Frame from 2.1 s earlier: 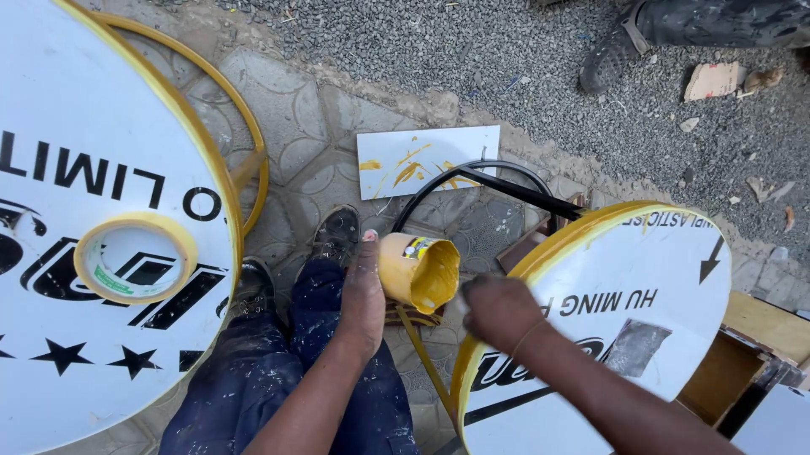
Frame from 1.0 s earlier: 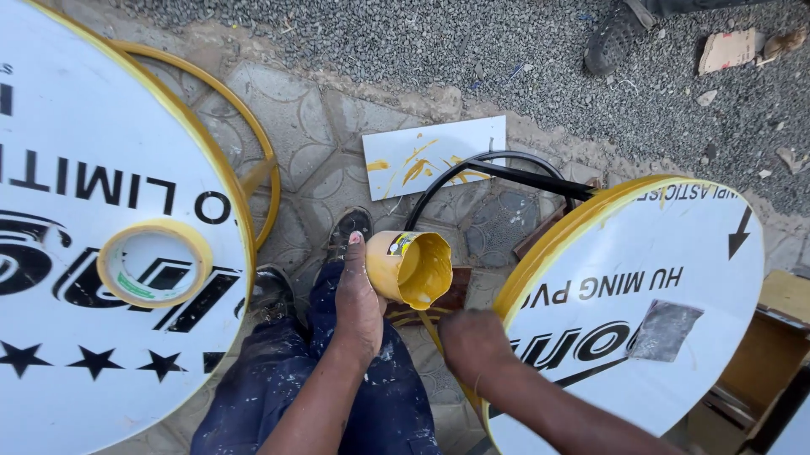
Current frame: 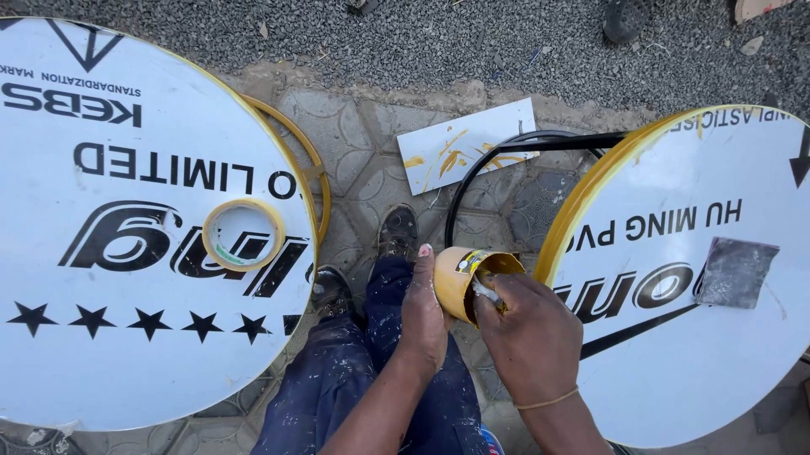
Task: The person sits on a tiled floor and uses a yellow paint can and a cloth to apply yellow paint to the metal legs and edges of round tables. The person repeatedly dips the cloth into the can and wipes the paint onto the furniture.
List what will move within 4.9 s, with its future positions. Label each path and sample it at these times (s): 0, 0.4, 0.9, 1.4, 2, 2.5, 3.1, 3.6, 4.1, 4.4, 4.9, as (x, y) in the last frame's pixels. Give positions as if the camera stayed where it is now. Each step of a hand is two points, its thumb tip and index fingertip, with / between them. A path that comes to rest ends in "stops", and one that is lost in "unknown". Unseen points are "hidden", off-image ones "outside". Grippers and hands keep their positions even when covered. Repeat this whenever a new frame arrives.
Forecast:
yellow paint cup: (471, 281) (473, 307) (558, 398) outside outside outside (599, 454) (646, 448) (704, 452) (731, 454) outside
paint-soaked white cloth pad: (487, 292) (493, 323) (588, 437) outside outside outside outside outside (605, 452) (600, 452) (675, 446)
left hand: (422, 250)/(455, 254) (421, 271)/(454, 274) (511, 349)/(534, 361) outside outside outside (619, 442)/(607, 441) (662, 439)/(648, 443) (713, 449)/(690, 449) (737, 454)/(711, 448) outside/(707, 443)
right hand: (484, 297)/(492, 287) (490, 326)/(489, 305) (611, 449)/(585, 416) outside outside outside outside outside (609, 453)/(610, 443) (608, 453)/(602, 443) (692, 449)/(666, 438)

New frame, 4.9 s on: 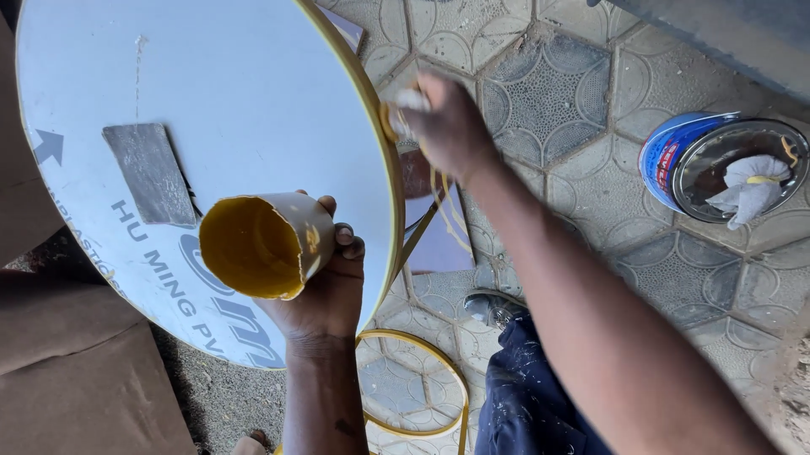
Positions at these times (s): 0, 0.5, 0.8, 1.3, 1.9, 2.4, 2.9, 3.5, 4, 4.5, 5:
yellow paint cup: (266, 245) (242, 240) (252, 247) (246, 257) (261, 254) (264, 258) (579, 254) (579, 266) (499, 386) (470, 316) (452, 299)
paint-soaked white cloth pad: (402, 111) (421, 311) (400, 290) (399, 292) (399, 282) (409, 257) (395, 289) (418, 241) (495, 290) (458, 323) (447, 322)
left hand: (259, 236)/(300, 199) (254, 231)/(284, 189) (264, 241)/(293, 198) (263, 248)/(288, 204) (279, 246)/(302, 204) (277, 254)/(305, 208) (504, 217)/(559, 210) (514, 226)/(554, 228) (459, 358)/(501, 346) (440, 321)/(462, 307) (423, 302)/(442, 293)
right hand: (382, 103)/(404, 117) (425, 314)/(416, 301) (403, 285)/(389, 279) (397, 286)/(405, 289) (393, 279)/(390, 279) (394, 271)/(399, 265) (388, 289)/(382, 272) (412, 241)/(412, 247) (491, 299)/(485, 283) (458, 334)/(454, 317) (452, 330)/(444, 315)

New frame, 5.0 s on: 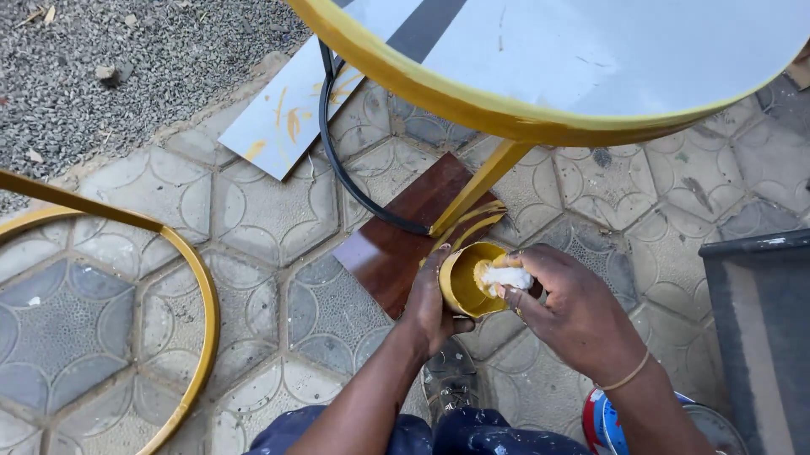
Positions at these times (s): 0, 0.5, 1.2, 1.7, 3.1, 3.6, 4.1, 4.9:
yellow paint cup: (476, 279) (466, 287) (467, 287) (461, 288) (469, 276) (475, 276) (483, 274) (448, 259)
paint-soaked white cloth pad: (500, 277) (470, 282) (484, 286) (468, 288) (497, 285) (501, 277) (511, 297) (563, 151)
left hand: (446, 245)/(467, 264) (441, 247)/(465, 273) (435, 250)/(451, 278) (434, 249)/(453, 278) (435, 240)/(450, 265) (447, 238)/(458, 264) (462, 239)/(470, 269) (423, 231)/(451, 259)
right hand: (499, 290)/(497, 268) (479, 293)/(471, 275) (497, 290)/(479, 270) (473, 295)/(469, 272) (498, 265)/(490, 270) (506, 260)/(494, 263) (509, 283)/(498, 283) (559, 153)/(561, 149)

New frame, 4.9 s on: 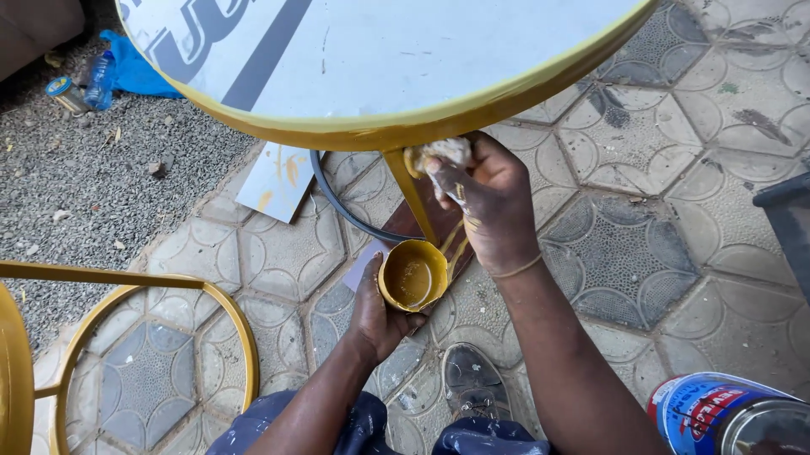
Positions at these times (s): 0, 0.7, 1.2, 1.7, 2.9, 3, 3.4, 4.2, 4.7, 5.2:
yellow paint cup: (413, 274) (400, 277) (402, 278) (401, 280) (385, 281) (386, 279) (383, 280) (382, 284) (375, 297) (366, 288)
paint-soaked white cloth pad: (435, 155) (433, 155) hidden hidden (446, 237) (446, 234) (447, 237) (423, 201) (418, 240) (395, 199)
left hand: (379, 252)/(419, 273) (371, 253)/(411, 274) (381, 251)/(416, 275) (377, 257)/(416, 272) (363, 260)/(389, 270) (371, 265)/(385, 264) (364, 260)/(386, 267) (347, 266)/(378, 275) (329, 280)/(360, 292) (313, 274)/(351, 286)
right hand: (426, 160)/(439, 153) (414, 158)/(429, 154) (412, 86)/(402, 95) (425, 124)/(416, 115) (447, 235)/(448, 232) (447, 232)/(444, 239) (451, 233)/(445, 240) (426, 194)/(428, 196) (412, 242)/(423, 239) (394, 193)/(400, 198)

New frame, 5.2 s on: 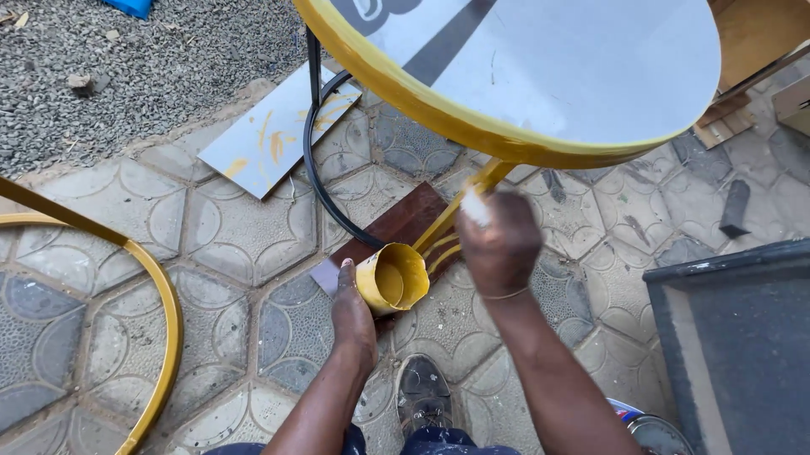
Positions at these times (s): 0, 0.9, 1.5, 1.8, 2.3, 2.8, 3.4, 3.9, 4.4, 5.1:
yellow paint cup: (392, 279) (347, 266) (383, 276) (379, 282) (392, 280) (399, 276) (371, 285) (382, 277) (335, 254) (310, 242)
paint-soaked white cloth pad: (473, 203) (420, 262) (408, 268) (380, 283) (413, 284) (435, 287) (436, 305) (493, 255) (470, 258) (374, 230)
left hand: (346, 253)/(370, 276) (297, 260)/(331, 271) (333, 251)/(370, 273) (338, 256)/(372, 281) (345, 259)/(378, 279) (356, 254)/(384, 274) (328, 254)/(361, 277) (338, 248)/(369, 275) (289, 243)/(319, 260) (263, 227)/(285, 241)
right hand: (470, 198)/(483, 204) (423, 270)/(426, 260) (410, 282)/(407, 256) (386, 287)/(387, 287) (413, 272)/(407, 263) (439, 270)/(433, 279) (440, 288)/(436, 293) (515, 258)/(499, 239) (481, 262)/(476, 260) (373, 250)/(378, 235)

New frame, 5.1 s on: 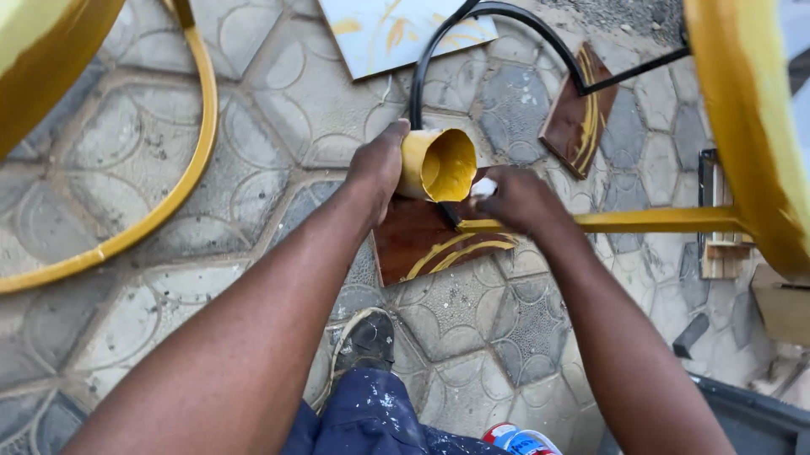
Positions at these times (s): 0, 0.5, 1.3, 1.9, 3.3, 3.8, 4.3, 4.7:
yellow paint cup: (437, 166) (367, 121) (415, 135) (419, 144) (479, 197) (451, 211) (441, 208) (449, 195)
paint-soaked white cloth pad: (482, 190) (458, 217) (482, 211) (500, 206) (600, 214) (575, 286) (490, 256) (458, 237)
left hand: (411, 121)/(401, 147) (318, 82)/(330, 111) (378, 92)/(384, 124) (388, 99)/(390, 131) (457, 148)/(448, 177) (422, 159)/(430, 196) (420, 159)/(423, 191) (427, 149)/(428, 180)
right hand: (471, 208)/(478, 195) (451, 224)/(458, 213) (460, 207)/(469, 190) (484, 201)/(494, 191) (591, 225)/(625, 221) (563, 284)/(586, 280) (482, 261)/(490, 253) (457, 234)/(456, 238)

